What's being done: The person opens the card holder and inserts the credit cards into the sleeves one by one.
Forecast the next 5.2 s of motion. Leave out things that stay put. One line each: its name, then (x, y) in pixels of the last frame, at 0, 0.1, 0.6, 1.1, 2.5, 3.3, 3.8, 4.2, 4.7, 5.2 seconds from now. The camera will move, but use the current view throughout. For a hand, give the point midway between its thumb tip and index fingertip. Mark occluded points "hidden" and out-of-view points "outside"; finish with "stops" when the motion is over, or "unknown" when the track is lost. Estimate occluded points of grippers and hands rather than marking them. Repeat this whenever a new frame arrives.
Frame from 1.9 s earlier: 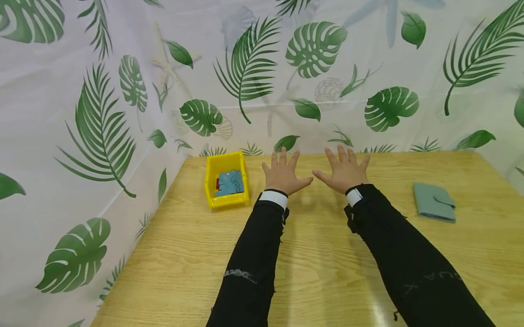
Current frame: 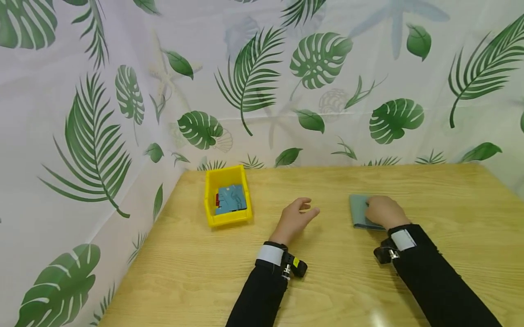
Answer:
gray-green card holder: (367, 212) (360, 214) (344, 223) (337, 221) (317, 218) (310, 215) stops
left hand: (319, 200) (321, 202) (334, 210) (327, 210) (322, 214) (294, 209) (321, 214) (318, 211) (312, 203) (313, 211)
right hand: (365, 208) (363, 209) (345, 214) unknown

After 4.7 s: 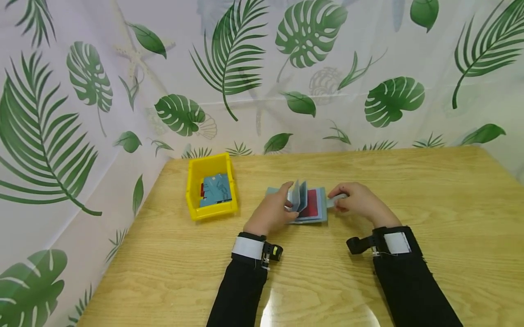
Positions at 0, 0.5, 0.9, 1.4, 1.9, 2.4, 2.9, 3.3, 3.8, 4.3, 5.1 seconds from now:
teal credit card: (216, 188) (216, 188) (216, 188) (216, 188) (216, 188) (216, 188) (216, 188) (215, 185) (215, 185) (215, 184) (211, 166)
left hand: (301, 195) (303, 203) (307, 208) (312, 205) (305, 201) (287, 202) (234, 177) (236, 185) (233, 188) (233, 185) (218, 162)

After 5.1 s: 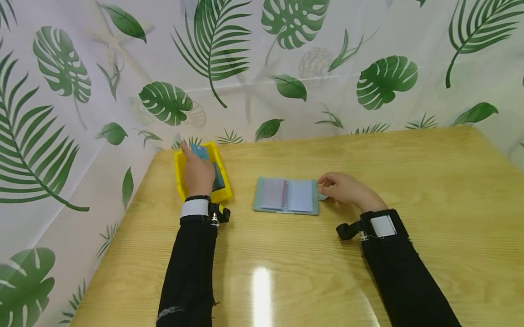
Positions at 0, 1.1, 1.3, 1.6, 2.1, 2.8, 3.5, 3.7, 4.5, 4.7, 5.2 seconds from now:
teal credit card: (199, 156) (284, 184) (284, 184) (275, 182) (280, 185) (280, 187) (283, 190) (284, 190) (295, 190) stops
left hand: (208, 152) (287, 182) (287, 184) (278, 187) (283, 183) (281, 186) (286, 191) (287, 192) (300, 197) (299, 195) (277, 180)
right hand: (321, 185) (304, 191) (305, 191) (305, 191) (305, 190) stops

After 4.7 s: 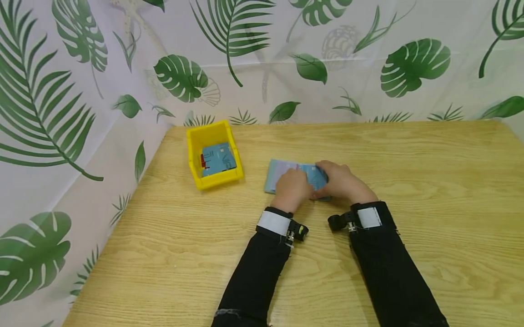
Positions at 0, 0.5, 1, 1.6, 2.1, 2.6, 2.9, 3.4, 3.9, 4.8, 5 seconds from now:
gray-green card holder: (296, 180) (299, 180) (307, 184) (314, 185) stops
teal credit card: (219, 157) (219, 157) (219, 157) (219, 157) (222, 163) (220, 159) (220, 158) (219, 157) (226, 137) (315, 164) (323, 161)
left hand: (311, 183) (289, 167) (297, 166) (255, 143) (241, 169) (241, 166) (241, 164) (238, 164) (238, 138) (306, 156) (301, 163)
right hand: (317, 177) (316, 175) (307, 165) (301, 177) (305, 180) (304, 178) (303, 177) (303, 177) (303, 174) (328, 151) (334, 153)

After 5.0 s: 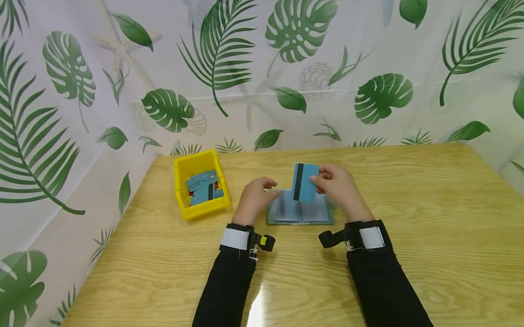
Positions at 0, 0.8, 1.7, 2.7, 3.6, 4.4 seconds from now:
teal credit card: (305, 183) (306, 200) (288, 205) (278, 208) stops
left hand: (286, 185) (285, 196) (289, 198) (231, 169) (227, 192) (222, 187)
right hand: (317, 174) (319, 196) (300, 192) (314, 192) stops

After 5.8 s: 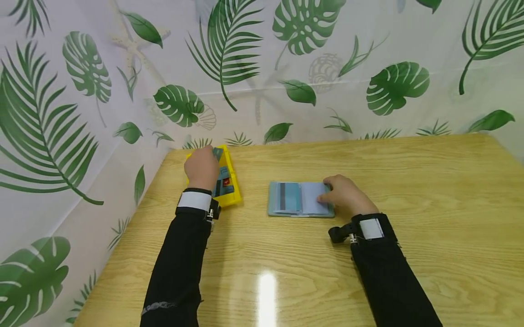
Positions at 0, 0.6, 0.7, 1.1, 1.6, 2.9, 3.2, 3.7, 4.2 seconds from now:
teal credit card: (215, 154) (291, 183) (293, 188) (294, 194) (302, 196) hidden (311, 202) stops
left hand: (227, 158) (291, 171) (293, 175) (294, 185) (300, 187) (329, 181) (323, 174) (241, 165) (236, 185)
right hand: (323, 188) (322, 192) (322, 192) (322, 192) (321, 192) (320, 194) (318, 193) (324, 195) (312, 193)

